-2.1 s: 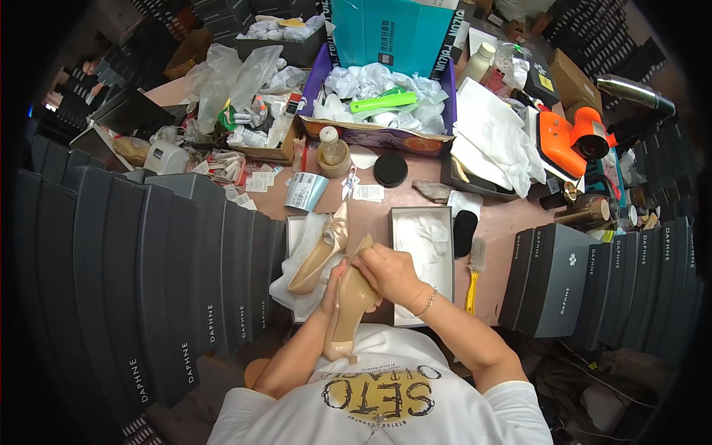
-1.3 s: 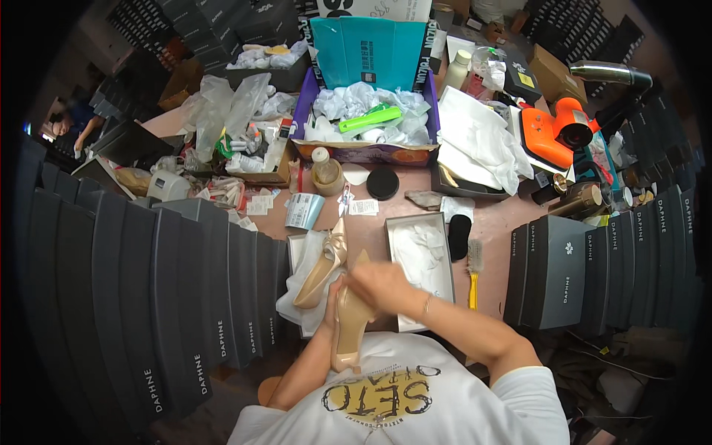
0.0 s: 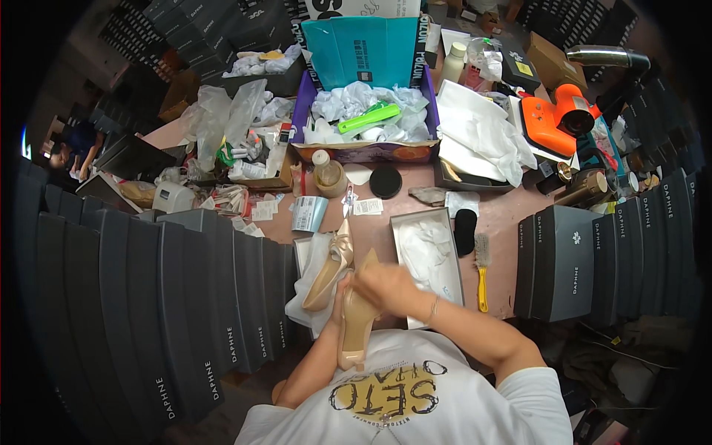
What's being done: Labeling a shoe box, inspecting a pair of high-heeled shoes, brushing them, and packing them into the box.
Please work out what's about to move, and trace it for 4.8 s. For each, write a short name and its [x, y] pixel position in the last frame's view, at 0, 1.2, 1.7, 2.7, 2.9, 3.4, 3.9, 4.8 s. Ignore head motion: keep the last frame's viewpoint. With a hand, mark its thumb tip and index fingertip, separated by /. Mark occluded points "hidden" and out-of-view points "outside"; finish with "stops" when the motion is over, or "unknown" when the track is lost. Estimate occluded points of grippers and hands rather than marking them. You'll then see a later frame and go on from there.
beige satin high-heeled shoe: [358, 314] [390, 290] [397, 277] [406, 285] [420, 283] [448, 287] [450, 294] [443, 312]
white and yellow wiping cloth: hidden hidden [490, 216] [490, 216] [490, 216] [485, 214] [494, 237] [461, 323]
left hand: [342, 269]/[375, 270] [378, 250]/[416, 252] [372, 241]/[405, 229] [369, 285]/[381, 262] [419, 318]/[403, 284] [431, 312]/[429, 289] [432, 309]/[439, 287] [424, 328]/[439, 309]
right hand: [358, 303]/[358, 298] [484, 223]/[486, 225] [431, 280]/[427, 266] [415, 322]/[403, 308] [421, 318]/[411, 307] [489, 215]/[491, 200] [487, 240]/[487, 230] [449, 340]/[444, 323]

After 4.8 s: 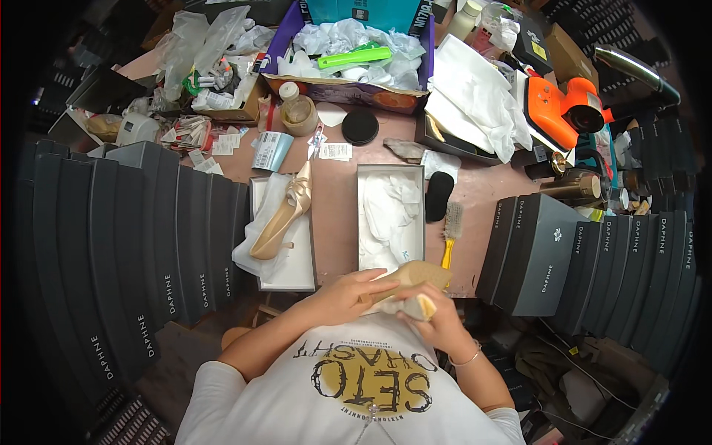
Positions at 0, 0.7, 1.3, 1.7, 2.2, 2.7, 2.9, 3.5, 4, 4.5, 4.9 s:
beige satin high-heeled shoe: [398, 285] [411, 275] [394, 272] [396, 271] [385, 221] [392, 231] [385, 242] stops
beige satin high-heeled shoe: [283, 216] [283, 216] [283, 216] [283, 216] [283, 216] [283, 216] [283, 216] [292, 201] [332, 238] [370, 257] [386, 266]
white and yellow wiping cloth: [415, 306] [383, 282] [366, 313] [370, 310] [426, 271] [413, 259] [402, 261] [393, 252] [388, 247] [360, 269] [352, 299]
left hand: [374, 297]/[394, 279] [382, 299]/[387, 274] [377, 300]/[385, 262] [374, 303]/[384, 260] [357, 255]/[373, 225] [374, 260]/[383, 224] [390, 269]/[399, 252] [298, 230]/[285, 211] [324, 237]/[336, 234] [362, 299]/[361, 280] [356, 304]/[359, 293]
right hand: [400, 318]/[397, 297] [383, 292]/[387, 279] [378, 316]/[370, 303] [380, 313]/[370, 298] [415, 281]/[416, 271] [405, 271]/[404, 249] [395, 277]/[391, 260] [390, 258]/[386, 248] [376, 257]/[375, 245] [360, 273]/[359, 262] [366, 306]/[355, 291]

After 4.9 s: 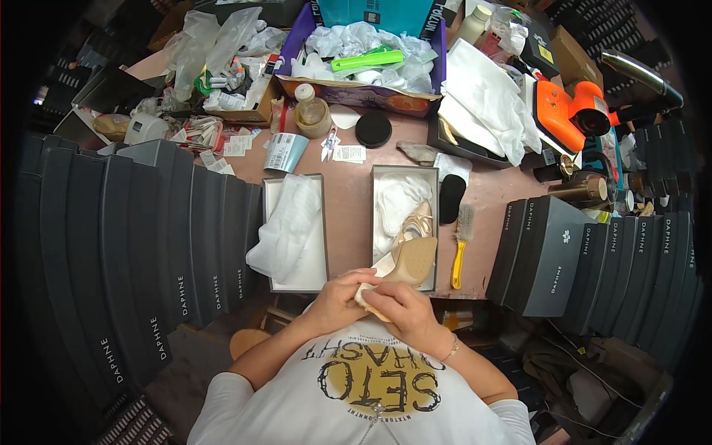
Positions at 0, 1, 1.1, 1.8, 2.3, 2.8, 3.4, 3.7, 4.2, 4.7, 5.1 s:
beige satin high-heeled shoe: [409, 234] [409, 234] [409, 234] [401, 250] [466, 253] [497, 251] [494, 271] [494, 271] [490, 255] [471, 314] [429, 357]
beige satin high-heeled shoe: [403, 267] [380, 238] [372, 237] [300, 223] stops
white and yellow wiping cloth: [369, 299] [357, 305] [378, 300] [472, 177] stops
translucent white shoe bag: [398, 202] [398, 202] [398, 202] [398, 202] [398, 202] [435, 244] [411, 322] [389, 357] [343, 346] [385, 290] [386, 290]
left hand: [373, 304]/[375, 294] [357, 290]/[350, 292] [349, 286]/[342, 289] [280, 254]/[290, 248] [360, 245]/[360, 225] [390, 236]/[396, 231] [382, 290]/[383, 253] [351, 330]/[368, 304] [306, 293]/[301, 282] [382, 260]/[385, 245] [381, 268]/[380, 255]
right hand: [384, 306]/[374, 291] [378, 316]/[364, 301] [393, 310]/[381, 297] [424, 244]/[430, 226] [465, 279]/[472, 248] [458, 266]/[479, 234] [409, 311]/[408, 303] [389, 331]/[393, 319] [467, 279]/[483, 263] [498, 331]/[470, 316] [468, 368]/[436, 345]

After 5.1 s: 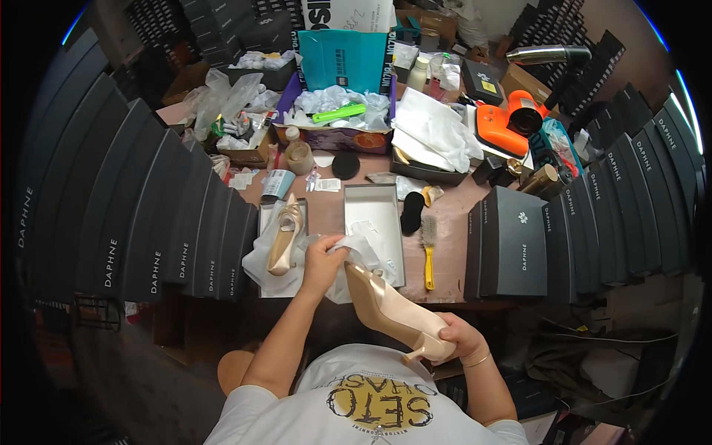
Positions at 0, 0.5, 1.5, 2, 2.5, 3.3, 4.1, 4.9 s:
beige satin high-heeled shoe: [396, 315] [384, 271] [453, 238] stops
beige satin high-heeled shoe: [285, 236] [285, 236] [285, 236] [285, 236] [285, 236] [291, 236] [365, 264] [379, 233]
translucent white shoe bag: [354, 265] [379, 267] [443, 246] stops
translucent white shoe bag: [370, 239] [373, 242] [376, 247] [325, 250] [291, 282] [267, 313] [299, 211] [351, 214]
left hand: [350, 251]/[350, 242] [379, 319]/[390, 301] [370, 233]/[372, 238] [305, 251]/[304, 240] [271, 269]/[265, 254] [249, 312]/[245, 306] [306, 231]/[304, 222] [373, 269]/[376, 254]
right hand: [441, 330]/[408, 320] [382, 293]/[378, 274] [384, 261]/[385, 247] [337, 267]/[344, 271] [319, 279]/[319, 292] [287, 282]/[292, 263] [400, 278]/[390, 268] [395, 255]/[382, 249]

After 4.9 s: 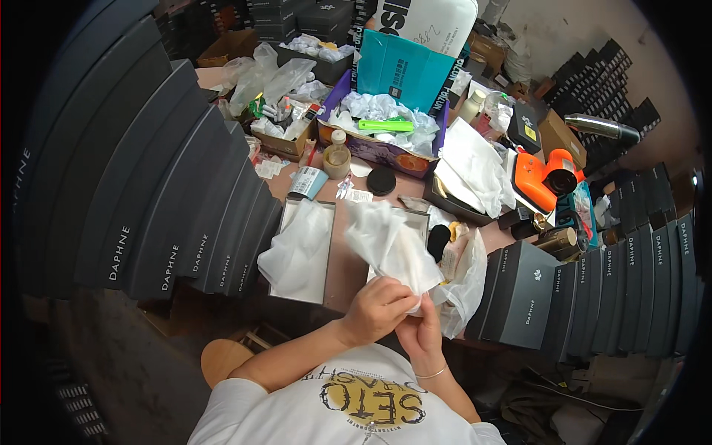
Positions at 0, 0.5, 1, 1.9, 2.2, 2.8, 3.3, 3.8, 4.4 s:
beige satin high-heeled shoe: [409, 267] [449, 286] [443, 297] [440, 317] [474, 322] [456, 308] [461, 315] [438, 299] [444, 310]
translucent white shoe bag: [392, 247] [448, 280] [445, 297] [434, 320] [468, 328] [449, 318] [452, 323] [434, 304] [443, 318]
left hand: [404, 308]/[413, 296] [444, 337]/[457, 330] [421, 376]/[439, 361] [411, 329]/[420, 290] [393, 303]/[396, 290] [375, 270]/[375, 269] [377, 254]/[378, 248] [415, 313]/[421, 299] [414, 320]/[426, 285]
right hand: [423, 293]/[408, 283] [451, 299]/[447, 277] [419, 314]/[430, 287] [447, 325]/[433, 314] [469, 331]/[462, 319] [448, 329]/[442, 316] [447, 335]/[443, 321] [439, 324]/[427, 303] [443, 312]/[433, 300]

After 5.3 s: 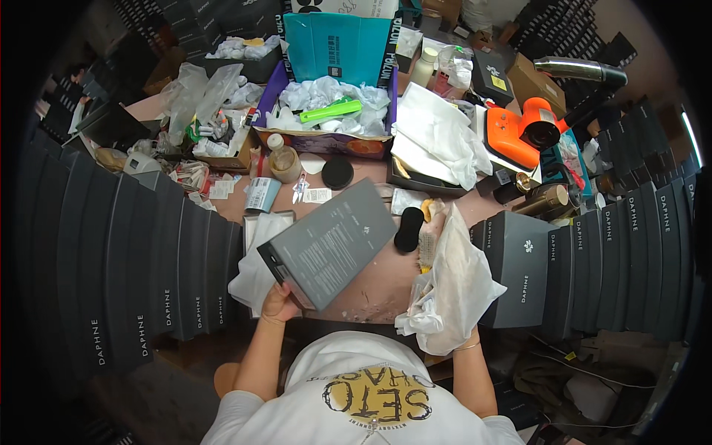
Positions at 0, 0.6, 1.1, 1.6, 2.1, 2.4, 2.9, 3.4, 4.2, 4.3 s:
beige satin high-heeled shoe: [456, 284] [449, 278] [393, 269] [408, 289] [407, 289] [444, 274] [469, 253] [361, 258] [360, 267] [357, 268]
translucent white shoe bag: [454, 289] [446, 285] [390, 276] [406, 291] [406, 292] [443, 276] [469, 253] [361, 258] [362, 269] [359, 270]
white wrapping sheet: [256, 267] [256, 267] [272, 250] [327, 277] [340, 281] [367, 275] [361, 264] [379, 261] [385, 265] [383, 265]
gray shoe box with white interior: [328, 243] [363, 263] [356, 255] stops
left hand: [281, 283]/[296, 261] [340, 299]/[333, 281] [303, 259]/[302, 255] [373, 292]/[381, 288] [323, 280]/[315, 270] [328, 277]/[328, 269] [271, 273]/[266, 271] [290, 277]/[290, 278] [310, 289]/[310, 289] [308, 289]/[308, 290]
right hand: [452, 274]/[443, 254] [448, 266]/[442, 245] [393, 265]/[382, 248] [410, 293]/[399, 283] [417, 281]/[400, 272] [455, 280]/[437, 266] [470, 252]/[475, 239] [351, 283]/[366, 258] [368, 239]/[378, 220] [363, 260]/[373, 242]

